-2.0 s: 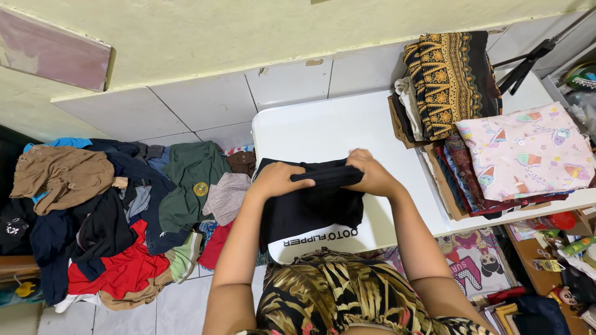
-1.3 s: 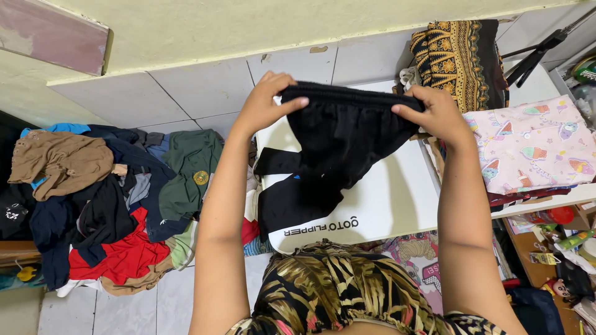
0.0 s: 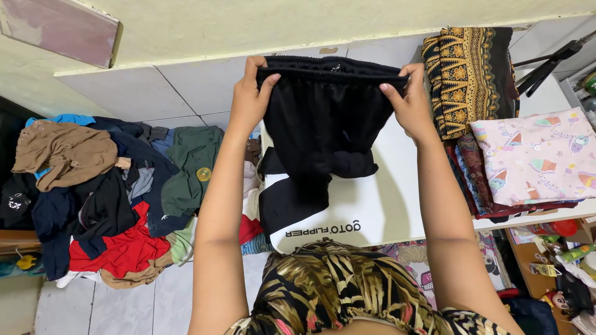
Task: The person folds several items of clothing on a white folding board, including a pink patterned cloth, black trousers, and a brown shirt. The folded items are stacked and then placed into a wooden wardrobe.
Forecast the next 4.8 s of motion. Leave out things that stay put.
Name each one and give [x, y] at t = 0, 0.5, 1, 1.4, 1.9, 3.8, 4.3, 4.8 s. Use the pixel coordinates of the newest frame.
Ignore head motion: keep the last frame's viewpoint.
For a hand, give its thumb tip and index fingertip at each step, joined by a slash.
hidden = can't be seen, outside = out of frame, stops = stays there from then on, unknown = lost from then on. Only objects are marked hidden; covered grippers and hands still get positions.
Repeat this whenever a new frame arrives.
black trousers with blue logo: [321, 135] [325, 132] [315, 141] [329, 141] [333, 126] [333, 71] [351, 82] [340, 97]
left hand: [278, 74]/[262, 63] [279, 70]/[274, 65] [318, 104]/[309, 70] [321, 105]/[315, 84] [281, 77]/[280, 63] unknown
right hand: [380, 83]/[399, 72] [376, 74]/[389, 70] [344, 114]/[329, 108] [366, 102]/[368, 100] [420, 85]/[416, 76] [458, 49]/[461, 51] [483, 56]/[486, 62] outside

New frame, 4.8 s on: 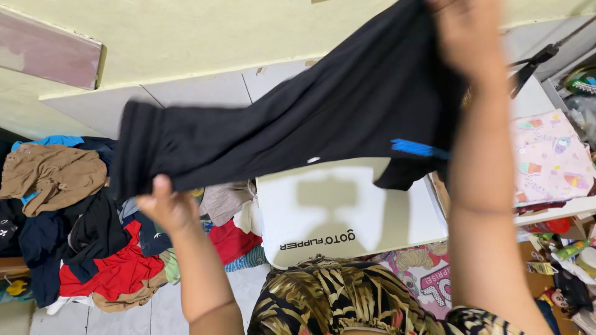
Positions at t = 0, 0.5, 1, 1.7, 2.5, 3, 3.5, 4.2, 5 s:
black trousers with blue logo: [326, 116] [257, 201] [228, 212] [247, 220] [244, 223] [256, 200] [255, 208] [257, 206] [260, 209]
left hand: [163, 178]/[139, 156] [161, 214]/[158, 212] [93, 251]/[92, 245] [112, 250]/[114, 245] [113, 254]/[114, 250] [120, 241]/[121, 236] [130, 237]/[132, 232] [129, 236]/[130, 231] [126, 242]/[128, 237]
right hand: [439, 3]/[439, 1] [305, 178]/[309, 172] [355, 185]/[362, 193] [410, 197]/[428, 189] [377, 213]/[365, 204] [404, 186]/[406, 172] [395, 182]/[399, 190] [413, 157]/[421, 158] [422, 168]/[423, 171]

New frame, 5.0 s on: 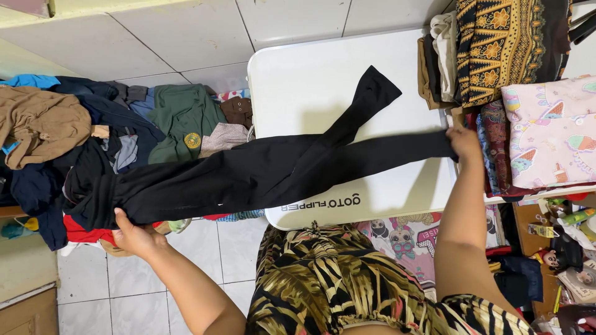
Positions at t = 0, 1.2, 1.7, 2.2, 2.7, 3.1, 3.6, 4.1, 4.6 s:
black trousers with blue logo: [261, 175] [262, 169] [260, 177] [266, 182] [280, 166] [263, 177] [242, 138] [252, 138] [279, 182]
left hand: [116, 211]/[118, 205] [129, 210]/[129, 203] [118, 220]/[120, 213] [129, 210]/[131, 204] [100, 228]/[107, 218] [98, 214]/[103, 202] outside/[9, 162] [34, 184]/[35, 168] [142, 235]/[133, 229]
right hand: [444, 129]/[444, 133] [358, 140]/[352, 122] [344, 180]/[342, 175] [341, 147]/[346, 144] [436, 140]/[440, 137] [412, 168]/[421, 173] [485, 70]/[502, 62] [482, 53]/[492, 43] [416, 138]/[423, 132]

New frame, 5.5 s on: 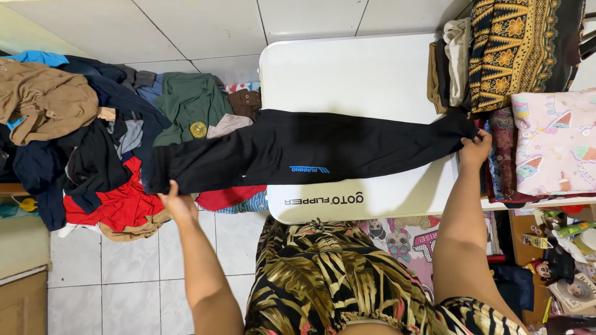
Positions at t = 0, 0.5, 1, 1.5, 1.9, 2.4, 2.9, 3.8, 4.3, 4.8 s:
black trousers with blue logo: [303, 147] [275, 153] [262, 152] [355, 161] [359, 158] [321, 159] [304, 161] [312, 171] [336, 170] [334, 169]
left hand: [173, 180]/[157, 173] [178, 176]/[164, 167] [171, 173]/[161, 167] [270, 175]/[252, 171] [254, 160]/[244, 161] [263, 162]/[260, 157] [272, 162]/[260, 157] [265, 156]/[271, 157] [274, 166]/[272, 168] [309, 166]/[312, 164]
right hand: [461, 135]/[477, 123] [345, 142]/[344, 124] [344, 157]/[345, 155] [440, 169]/[452, 162] [452, 163]/[456, 153] [356, 144]/[365, 130] [354, 159]/[360, 159] [353, 179]/[350, 174] [359, 195]/[381, 195] [364, 186]/[363, 180]

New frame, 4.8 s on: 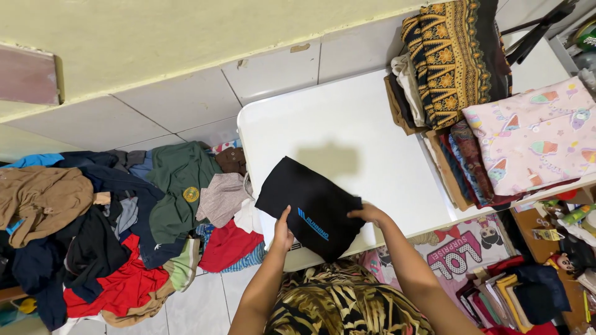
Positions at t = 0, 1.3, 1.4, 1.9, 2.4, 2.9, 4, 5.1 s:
black trousers with blue logo: [312, 207] [510, 45] [513, 31] [476, 56] stops
left hand: [289, 208]/[292, 205] [460, 44]/[459, 33] [472, 31]/[461, 26] [446, 110]/[429, 94] [400, 146]/[392, 132] [341, 184]/[334, 167] [147, 317]/[133, 299] [70, 299]/[52, 294]
right hand: [345, 216]/[345, 210] [575, 53]/[594, 15] [579, 39]/outside [495, 98]/[511, 79] [417, 155]/[419, 147] [372, 184]/[372, 175] [194, 294]/[187, 277] [76, 275]/[62, 262]

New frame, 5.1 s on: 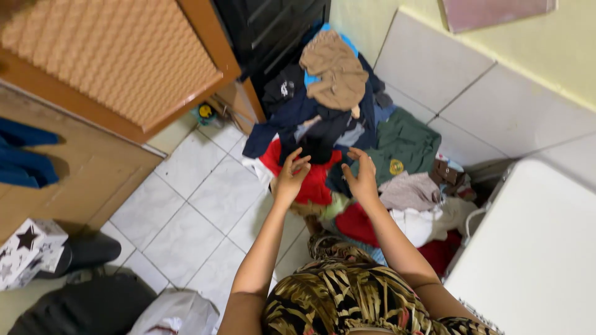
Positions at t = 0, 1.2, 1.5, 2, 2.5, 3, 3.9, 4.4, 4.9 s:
brown shirt: [334, 71] [351, 121] [343, 126] [324, 121] [364, 188] [414, 237] outside [487, 302] [470, 303]
left hand: [308, 167]/[300, 150] [345, 117]/[341, 95] [332, 110]/[329, 94] [320, 110]/[321, 99] [370, 178]/[373, 141] [392, 232]/[407, 183] [561, 227]/[563, 225] [490, 311]/[486, 303] [458, 273]/[443, 272]
right hand: [344, 166]/[351, 150] [366, 95]/[366, 82] [396, 107]/[399, 102] [395, 142]/[407, 129] [368, 207]/[388, 187] [513, 269]/[517, 244] outside outside outside

